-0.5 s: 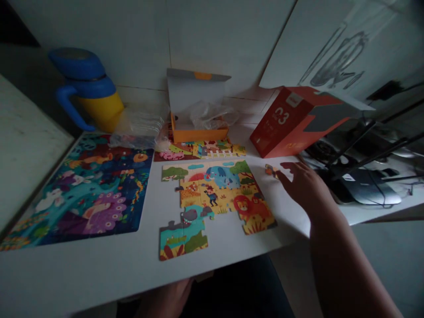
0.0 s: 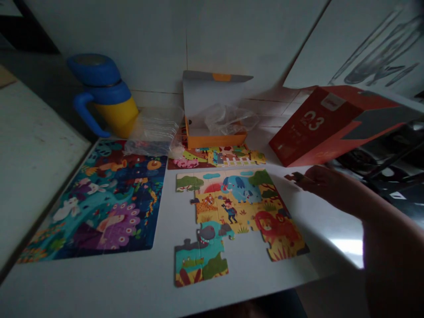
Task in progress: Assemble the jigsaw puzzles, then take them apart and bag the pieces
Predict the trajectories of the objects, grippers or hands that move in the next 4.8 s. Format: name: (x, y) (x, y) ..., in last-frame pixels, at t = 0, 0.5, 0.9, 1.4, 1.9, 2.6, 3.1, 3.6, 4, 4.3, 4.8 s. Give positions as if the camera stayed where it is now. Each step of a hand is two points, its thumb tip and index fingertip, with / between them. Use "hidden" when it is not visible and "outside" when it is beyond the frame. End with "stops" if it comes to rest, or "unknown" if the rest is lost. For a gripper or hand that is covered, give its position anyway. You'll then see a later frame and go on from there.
tree trunk edge puzzle piece: (257, 199) (185, 228) (187, 233) (187, 208) (185, 210) (189, 202) (187, 204) (185, 204) (185, 208) (186, 210) (184, 213)

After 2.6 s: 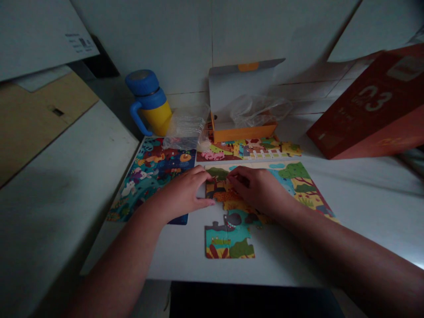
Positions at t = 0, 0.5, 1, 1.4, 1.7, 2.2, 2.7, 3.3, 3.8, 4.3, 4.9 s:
hippo back edge puzzle piece: (238, 150) (238, 150) (238, 150) (238, 150) (238, 150) (240, 153) (242, 155) (244, 156) (231, 170) (223, 198) (218, 215)
left hand: (213, 201)/(212, 182) (212, 201)/(212, 181) (211, 203)/(213, 182) (213, 204)/(215, 187) (217, 200)/(221, 192) (216, 200)/(220, 198) (217, 199)/(222, 191) (218, 201)/(222, 200) (221, 191)/(225, 174) (223, 190)/(226, 186) (220, 204)/(221, 203)
right hand: (232, 180)/(230, 183) (223, 195)/(220, 184) (223, 197)/(217, 184) (224, 194)/(217, 186) (245, 162)/(241, 151) (247, 160)/(245, 155) (247, 162)/(248, 149) (248, 163)/(249, 145) (238, 171)/(242, 174) (226, 204)/(227, 199) (230, 178)/(238, 187)

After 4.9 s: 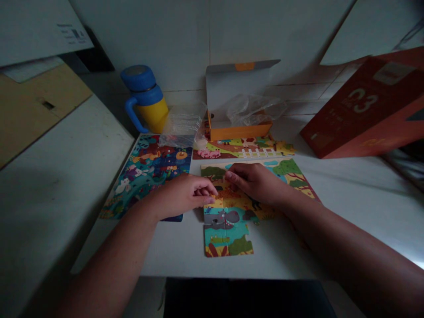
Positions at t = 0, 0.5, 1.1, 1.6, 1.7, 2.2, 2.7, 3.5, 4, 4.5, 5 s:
left hand: (215, 201)/(217, 200) (213, 202)/(214, 200) (213, 203)/(215, 200) (214, 204)/(214, 201) (213, 203)/(214, 201) (213, 204)/(214, 200) (212, 205)/(213, 201) (215, 207)/(215, 197) (221, 215)/(224, 210) (218, 214)/(218, 200) (213, 207)/(213, 203)
right hand: (226, 175)/(233, 184) (226, 176)/(234, 184) (228, 172)/(232, 183) (237, 159)/(232, 177) (236, 160)/(232, 177) (235, 162)/(232, 179) (233, 163)/(232, 179) (233, 163)/(233, 180) stops

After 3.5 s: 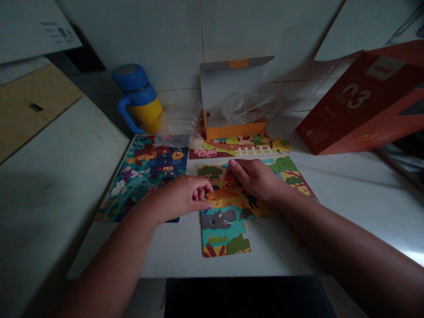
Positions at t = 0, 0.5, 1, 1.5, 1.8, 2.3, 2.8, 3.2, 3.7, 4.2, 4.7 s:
yellow grass puzzle piece: (281, 145) (281, 145) (281, 145) (281, 145) (281, 145) (279, 145) (281, 143) (261, 153) (250, 176) (251, 177) (271, 208)
left hand: (211, 207)/(212, 197) (218, 215)/(220, 209) (215, 214)/(215, 200) (210, 207)/(210, 202) (215, 213)/(217, 212) (217, 208)/(216, 211) (215, 204)/(212, 207) (215, 203)/(212, 207) (216, 203)/(212, 207) (215, 204)/(212, 207) (240, 234)/(242, 223)
right hand: (228, 163)/(230, 179) (227, 164)/(229, 179) (227, 165)/(228, 179) (227, 166)/(228, 180) (228, 165)/(235, 177) (275, 149)/(278, 138) (278, 137)/(279, 140) (263, 151)/(259, 146) (257, 178)/(255, 176) (259, 188)/(248, 179) (274, 204)/(271, 198)

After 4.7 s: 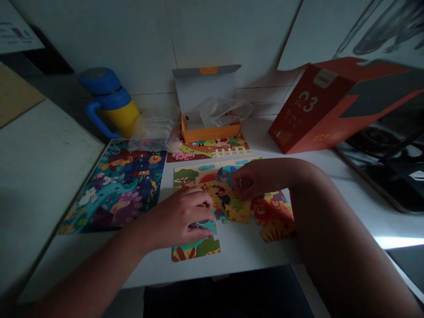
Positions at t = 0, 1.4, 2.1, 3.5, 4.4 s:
yellow grass puzzle piece: (238, 207) (246, 234) (251, 233) stops
left hand: (211, 234)/(214, 223) (237, 245)/(245, 224) (240, 242)/(250, 226) (243, 241)/(249, 224) (244, 237)/(249, 220)
right hand: (242, 202)/(242, 197) (237, 184)/(236, 187) (242, 151)/(240, 147) (240, 154)/(243, 147) (238, 160)/(241, 145)

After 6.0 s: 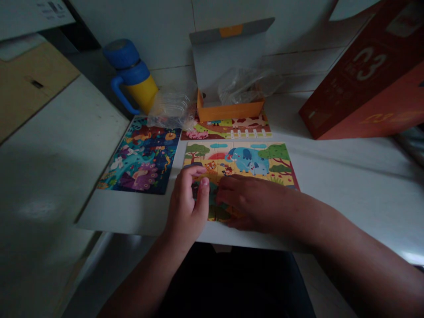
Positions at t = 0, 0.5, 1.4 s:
left hand: (206, 181)/(205, 172) (208, 182)/(207, 173) (193, 198)/(196, 192)
right hand: (228, 223)/(219, 205) (231, 227)/(219, 204) (240, 169)/(245, 169)

